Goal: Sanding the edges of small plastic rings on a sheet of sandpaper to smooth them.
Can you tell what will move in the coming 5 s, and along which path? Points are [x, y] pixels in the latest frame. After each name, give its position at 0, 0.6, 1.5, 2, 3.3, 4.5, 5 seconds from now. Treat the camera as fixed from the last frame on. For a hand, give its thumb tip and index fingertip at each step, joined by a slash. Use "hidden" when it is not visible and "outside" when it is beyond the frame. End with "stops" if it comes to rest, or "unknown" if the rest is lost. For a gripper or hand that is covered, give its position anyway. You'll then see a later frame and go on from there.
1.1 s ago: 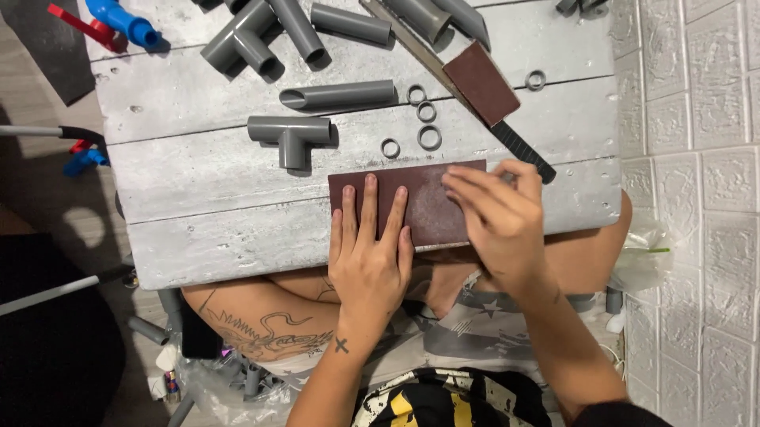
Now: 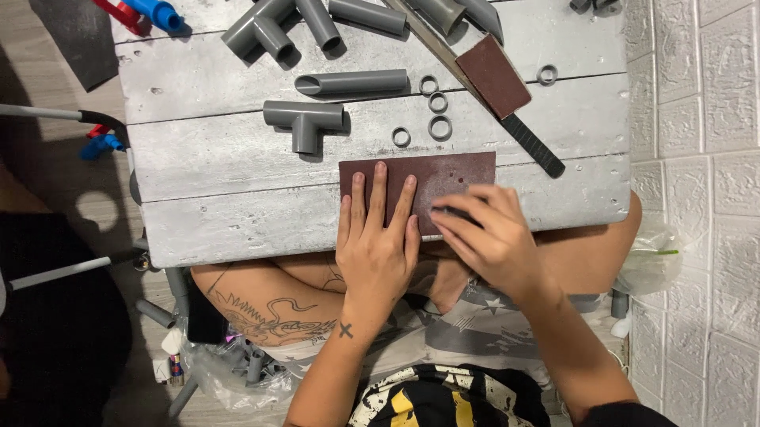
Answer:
small gray plastic ring: [452, 213] [483, 203] [453, 178] [476, 194] [470, 122] stops
small gray plastic ring: [401, 136] [401, 136] [401, 136] [401, 136] [458, 216] [428, 216] [419, 222]
small folded brown sandpaper piece: [493, 76] [493, 76] [493, 76] [493, 76] [493, 76] [484, 62] [484, 187]
left hand: [411, 214]/[413, 177] [410, 212]/[411, 176] [409, 211]/[410, 174] [407, 211]/[410, 173] [457, 227]/[477, 201] [431, 228]/[427, 200] [423, 235]/[414, 211]
right hand: [445, 218]/[440, 215] [462, 210]/[456, 207] [444, 191]/[439, 190] [460, 200]/[456, 198] [473, 220]/[469, 215] [486, 99]/[498, 90] [479, 188]/[482, 171]

